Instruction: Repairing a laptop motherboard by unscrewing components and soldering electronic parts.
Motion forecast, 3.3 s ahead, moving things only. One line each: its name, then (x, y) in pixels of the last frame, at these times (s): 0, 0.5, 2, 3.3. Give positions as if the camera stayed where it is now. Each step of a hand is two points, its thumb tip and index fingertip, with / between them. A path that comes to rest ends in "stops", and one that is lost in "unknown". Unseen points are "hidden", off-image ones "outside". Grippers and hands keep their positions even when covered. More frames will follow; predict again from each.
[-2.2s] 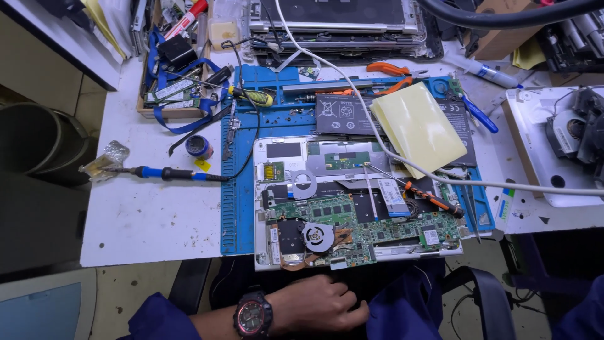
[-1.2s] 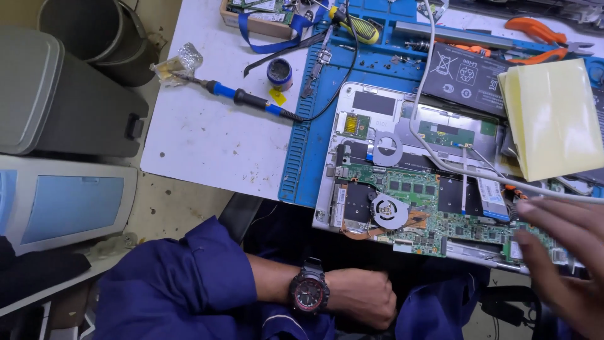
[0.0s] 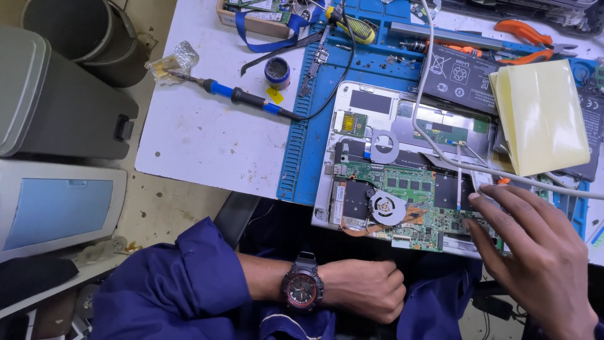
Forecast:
orange and black precision screwdriver: (505, 181) (505, 181) (532, 239) (500, 193)
left hand: (401, 292)/(379, 296) (407, 299)/(384, 303) (401, 232)/(419, 201) (258, 120)/(273, 112)
right hand: (469, 225)/(472, 199) (473, 220)/(469, 198) (538, 243)/(542, 232) (494, 223)/(498, 204)

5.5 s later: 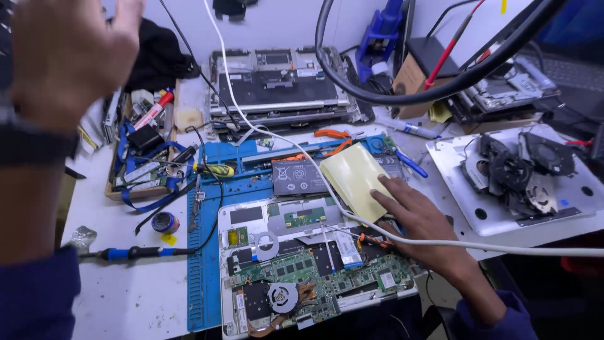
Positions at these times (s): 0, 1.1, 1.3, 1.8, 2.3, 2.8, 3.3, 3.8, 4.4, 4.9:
orange and black precision screwdriver: (375, 242) (375, 242) (375, 242) (375, 242) (375, 242) (389, 244) (328, 282) (211, 223) (220, 220) (222, 219)
folded glossy yellow sheet: (361, 182) (370, 168) (370, 172) stops
left hand: outside (243, 305)/(233, 288) (214, 315)/(199, 277) outside/(219, 303) (258, 339)/(238, 306) (240, 310)/(218, 274) (228, 244)/(222, 200) (227, 245)/(231, 226) (231, 241)/(235, 233) (225, 244)/(235, 234)
right hand: (379, 224)/(372, 193) (390, 201)/(378, 178) (387, 199)/(377, 182) (394, 208)/(383, 186) (395, 214)/(391, 183) (402, 256)/(401, 242) (344, 315)/(343, 290) (220, 230)/(208, 214) (218, 233)/(216, 218) (212, 234)/(228, 216)

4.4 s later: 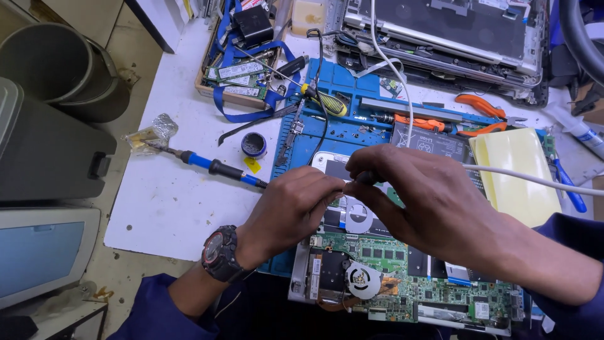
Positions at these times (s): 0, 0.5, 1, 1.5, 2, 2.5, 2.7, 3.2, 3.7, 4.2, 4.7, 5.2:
orange and black precision screwdriver: (363, 179) (372, 183) (372, 189) (379, 186) (386, 184) (376, 193) (369, 184) (411, 257) (453, 330) (536, 334) (562, 296) (502, 271)
left hand: (337, 195)/(344, 187) (325, 194)/(342, 188) (321, 196)/(343, 189) (349, 197)/(378, 158) (357, 202)/(362, 177) (331, 193)/(345, 190) (338, 193)/(344, 187) (337, 202)/(342, 188) (338, 194)/(334, 199) (325, 185)/(338, 199) (349, 175)/(357, 187) (343, 189)/(352, 192)
right hand: (351, 194)/(358, 174) (351, 196)/(379, 180) (350, 199)/(393, 196) (397, 217)/(368, 207) (392, 189)/(367, 178) (384, 211)/(340, 186) (402, 200)/(356, 193) (441, 202)/(379, 195) outside outside (584, 318)/outside outside

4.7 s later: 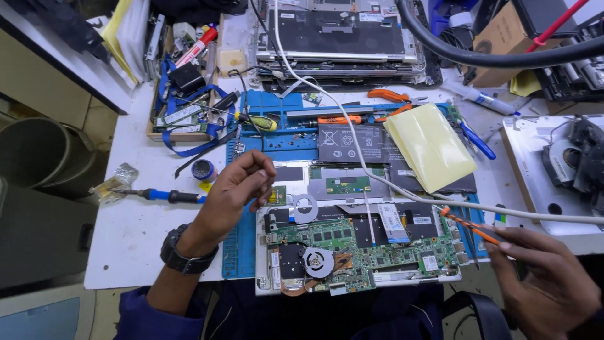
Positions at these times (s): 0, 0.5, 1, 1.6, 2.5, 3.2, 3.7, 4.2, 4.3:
orange and black precision screwdriver: (472, 228) (430, 225) stops
left hand: (266, 170)/(274, 177) (267, 182)/(276, 183) (294, 237)/(305, 237) (301, 259)/(310, 261) (302, 268)/(313, 271) (301, 270)/(315, 276) (320, 278)/(326, 283) (321, 282)/(324, 289) (323, 282)/(325, 287)
right hand: (487, 239)/(504, 245) (476, 293)/(483, 291) (422, 327)/(398, 279) outside/(410, 326) outside/(411, 324) (411, 314)/(409, 315) (419, 321)/(414, 328) (394, 325)/(406, 329) (395, 325)/(409, 339)

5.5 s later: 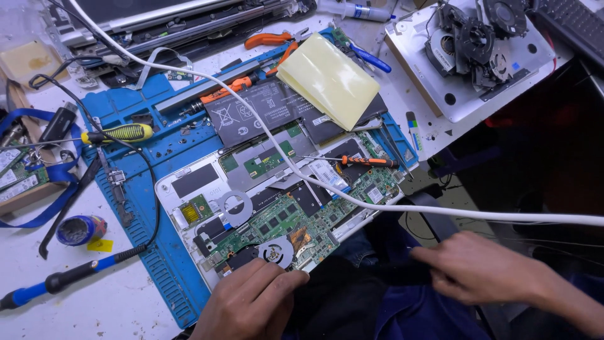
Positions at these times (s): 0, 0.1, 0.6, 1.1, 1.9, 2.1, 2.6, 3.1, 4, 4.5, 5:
black smartphone: (401, 274) (419, 272) (456, 111) outside outside outside stops
left hand: (299, 284)/(305, 277) (290, 281)/(303, 276) (290, 271)/(299, 258) (260, 235)/(269, 227) (251, 233)/(257, 223) (246, 232)/(255, 224) (247, 235)/(253, 223) (193, 238)/(183, 226) (150, 148)/(146, 124) (147, 157)/(143, 135) (143, 160)/(145, 136)
right hand: (434, 275)/(424, 265) (447, 265)/(419, 253) (491, 138)/(482, 106) (320, 7)/(317, 14) outside outside outside (346, 98)/(330, 61) (371, 201)/(357, 178) (368, 209)/(357, 182) (369, 210)/(356, 181)

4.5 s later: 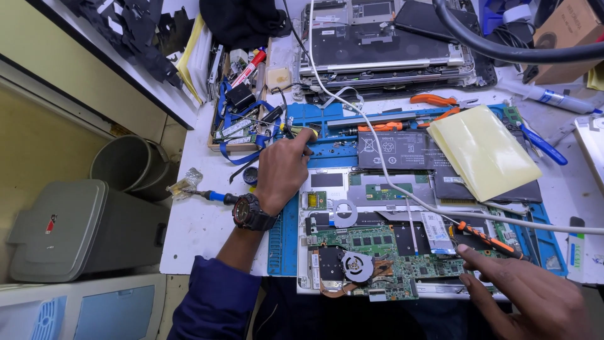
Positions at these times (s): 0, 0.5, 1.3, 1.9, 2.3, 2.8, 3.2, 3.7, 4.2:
left hand: (308, 155)/(313, 140) (304, 156)/(314, 141) (301, 154)/(322, 149) (299, 159)/(321, 146) (294, 153)/(315, 142) (293, 151)/(311, 147) (348, 233)/(347, 195) (341, 228)/(350, 201) (342, 228)/(354, 200)
right hand: (463, 279)/(461, 247) (464, 282)/(461, 246) (467, 280)/(461, 249) (466, 281)/(461, 251) (467, 282)/(461, 250) (480, 277)/(460, 249) (493, 249)/(475, 234) (484, 252)/(467, 230) (480, 251)/(466, 232)

